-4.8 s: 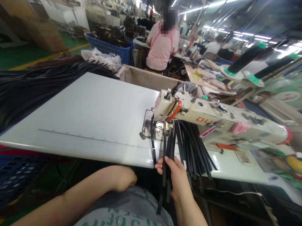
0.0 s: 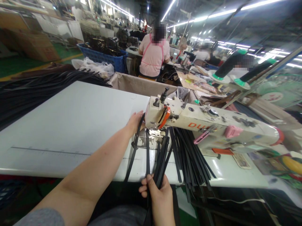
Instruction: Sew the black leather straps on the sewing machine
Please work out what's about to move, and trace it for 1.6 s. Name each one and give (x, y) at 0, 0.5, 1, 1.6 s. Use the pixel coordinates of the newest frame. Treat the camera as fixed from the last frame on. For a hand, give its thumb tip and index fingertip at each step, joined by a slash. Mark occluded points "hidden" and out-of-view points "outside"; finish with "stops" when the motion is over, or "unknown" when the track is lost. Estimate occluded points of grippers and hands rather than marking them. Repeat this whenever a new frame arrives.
right hand: (148, 172)/(151, 176) (149, 172)/(151, 177) (148, 169)/(152, 174) (153, 179)/(150, 181)

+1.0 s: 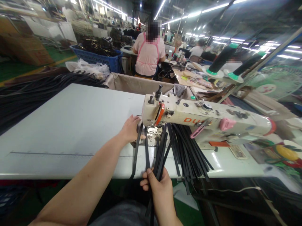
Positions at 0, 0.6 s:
right hand: (147, 165)/(152, 170) (153, 175)/(150, 177)

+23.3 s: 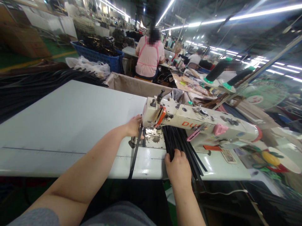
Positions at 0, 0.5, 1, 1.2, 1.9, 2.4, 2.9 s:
long black leather strap: (137, 148) (137, 148) (137, 148) (137, 148) (133, 143) (131, 141) (130, 143)
right hand: (170, 154)/(174, 151) (171, 153)/(175, 153) (174, 153)/(175, 152) (176, 149)/(174, 152) (172, 153)/(175, 152) (170, 152)/(171, 142) (160, 153)/(161, 147)

